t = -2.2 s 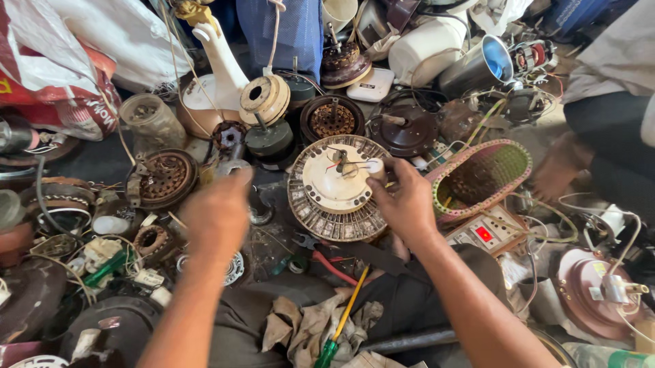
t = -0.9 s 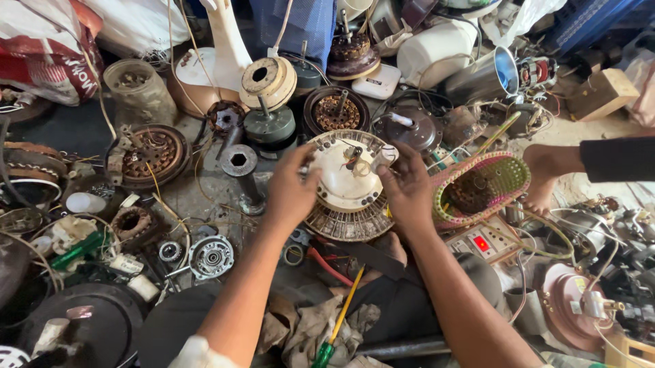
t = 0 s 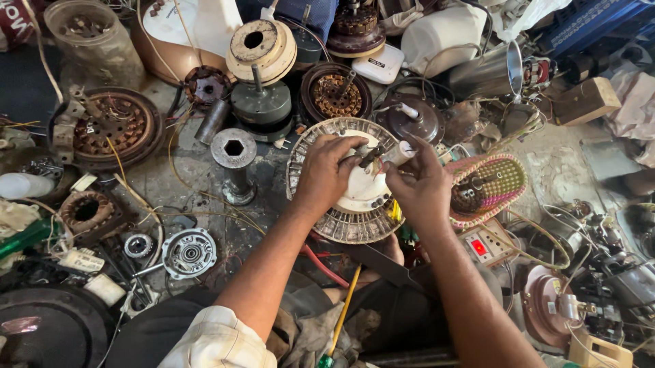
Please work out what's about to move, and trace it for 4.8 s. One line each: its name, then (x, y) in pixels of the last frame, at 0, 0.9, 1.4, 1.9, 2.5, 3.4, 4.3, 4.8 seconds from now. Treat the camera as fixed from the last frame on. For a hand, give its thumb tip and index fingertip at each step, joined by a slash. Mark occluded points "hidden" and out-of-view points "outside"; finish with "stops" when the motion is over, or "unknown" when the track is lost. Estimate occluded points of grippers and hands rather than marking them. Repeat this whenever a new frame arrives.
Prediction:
white cylindrical capacitor with wire leads: (403, 152) (384, 149) stops
left hand: (357, 161)/(365, 140) (358, 163)/(354, 144) (362, 164)/(352, 152) (359, 165)/(351, 153) (358, 169)/(351, 156) (360, 169)/(348, 158) (360, 167)/(348, 157) (379, 183)/(382, 170)
right hand: (387, 167)/(405, 137) (382, 170)/(391, 157) (370, 186)/(374, 184) (383, 170)/(387, 170) (362, 163)/(378, 154) (376, 174)/(384, 172) (373, 194)/(377, 194) (409, 169)/(415, 164)

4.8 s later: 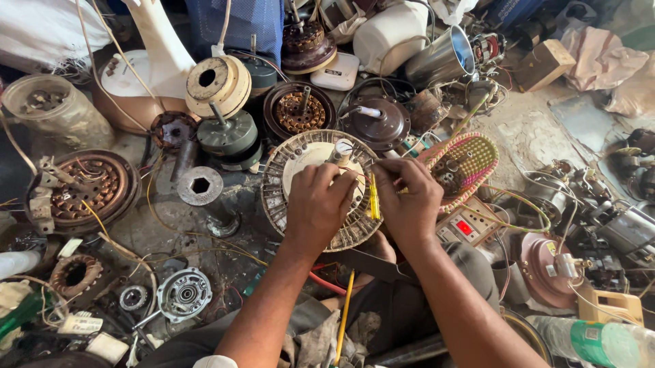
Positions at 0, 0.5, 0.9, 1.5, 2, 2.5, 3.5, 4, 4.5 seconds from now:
left hand: (353, 187)/(353, 174) (347, 196)/(345, 179) (341, 191)/(351, 174) (340, 206)/(348, 189) (353, 191)/(353, 181) (356, 190)/(360, 182) (357, 188)/(364, 179) stops
right hand: (378, 168)/(383, 162) (366, 183)/(363, 190) (360, 184)/(358, 187) (355, 188)/(355, 190) (363, 191)/(364, 191) (364, 192)/(365, 193) (368, 194)/(372, 186) (367, 192)/(371, 190) (375, 193)/(381, 183)

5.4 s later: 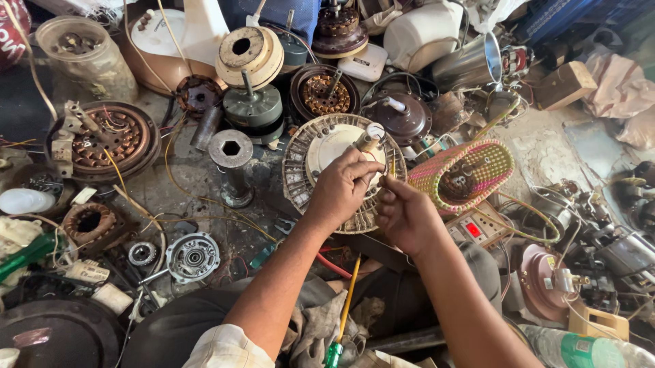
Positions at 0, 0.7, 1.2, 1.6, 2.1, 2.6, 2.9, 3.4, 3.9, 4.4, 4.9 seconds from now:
white cylindrical capacitor with wire leads: (374, 133) (374, 133) (374, 133) (374, 133) (370, 134) (361, 134) (359, 135) (360, 134) (354, 133) (351, 133) (335, 133)
left hand: (375, 174)/(383, 167) (369, 181)/(377, 170) (364, 184)/(372, 171) (350, 173)/(356, 161) (338, 155)/(367, 111) (349, 153)/(357, 117) (355, 150)/(350, 125) (358, 146)/(354, 125) (363, 141)/(344, 130) (326, 163)/(333, 129) (338, 167)/(337, 158)
right hand: (390, 179)/(389, 178) (398, 159)/(398, 168) (399, 159)/(397, 157) (372, 171)/(373, 165) (359, 172)/(363, 166) (353, 174)/(356, 170) (355, 174)/(358, 171) (374, 165)/(375, 165) (357, 176)/(360, 174) (346, 176)/(348, 174) (348, 169)/(350, 165)

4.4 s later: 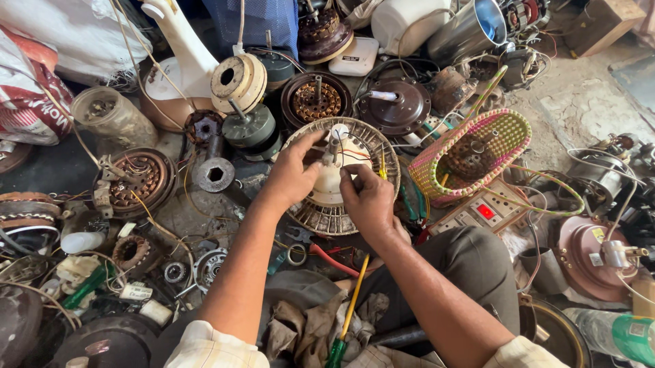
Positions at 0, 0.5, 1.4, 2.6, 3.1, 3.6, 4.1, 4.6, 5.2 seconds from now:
white cylindrical capacitor with wire leads: (339, 133) (324, 135) hidden hidden hidden hidden hidden hidden hidden
left hand: (322, 166)/(323, 132) (334, 167)/(331, 159) (339, 155)/(345, 143) (341, 153)/(343, 143) (343, 151)/(348, 140) (343, 153)/(351, 149) (349, 160)/(351, 152) (350, 158)/(354, 153) (352, 156)/(351, 143)
right hand: (343, 175)/(346, 172) (343, 168)/(347, 163) (348, 137)/(348, 122) (357, 131)/(356, 128) (356, 161)/(358, 160) (355, 159)/(356, 153) (357, 157)/(359, 162) (368, 161)/(372, 156) (365, 155)/(363, 159)

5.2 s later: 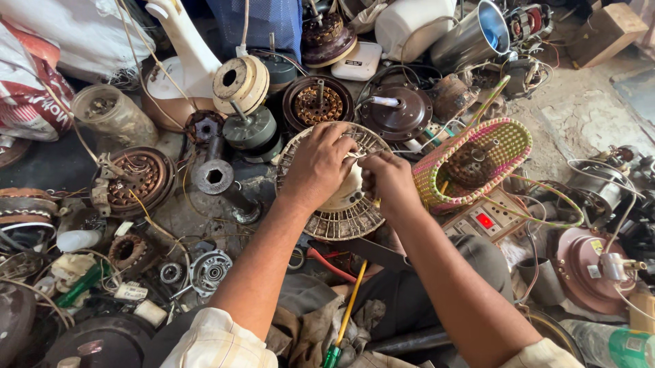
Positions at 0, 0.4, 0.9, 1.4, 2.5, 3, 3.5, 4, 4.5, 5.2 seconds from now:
left hand: (352, 160)/(351, 147) (353, 163)/(354, 153) (352, 163)/(356, 151) (353, 161)/(356, 149) (345, 165)/(316, 126) (332, 178)/(319, 163) (334, 179)/(328, 173) (330, 178)/(330, 170) (339, 176)/(335, 169) (343, 172)/(339, 169)
right hand: (365, 159)/(363, 164) (373, 163)/(370, 162) (367, 155)/(363, 160) (362, 164)/(367, 157) (354, 158)/(361, 154) (354, 170)/(351, 168) (348, 178)/(337, 156) (342, 172)/(339, 156) (356, 147)/(351, 112) (326, 136)/(336, 121)

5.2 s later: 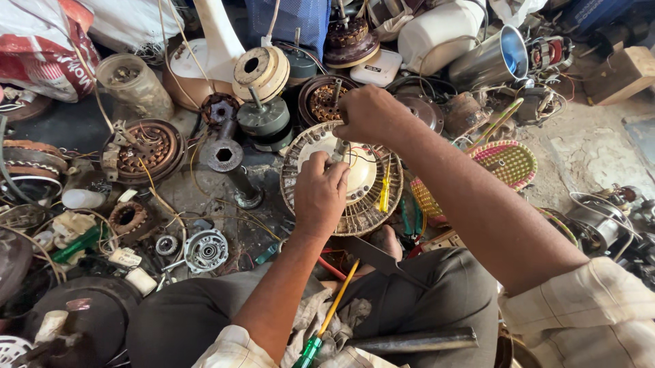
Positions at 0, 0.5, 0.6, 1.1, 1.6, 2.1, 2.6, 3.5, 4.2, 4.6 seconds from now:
left hand: (349, 173)/(345, 168) (354, 173)/(351, 168) (354, 174)/(350, 169) (349, 178)/(348, 170) (345, 179)/(346, 167) (334, 179)/(337, 169) (328, 185)/(330, 176) (328, 179)/(322, 172) (320, 177)/(314, 141) (322, 177)/(316, 143)
right hand: (337, 135)/(349, 122) (333, 134)/(339, 116) (335, 137)/(339, 122) (336, 139)/(343, 127) (365, 170)/(364, 161) (347, 166)/(354, 163) (334, 167)/(335, 167) (333, 165)/(334, 164) stops

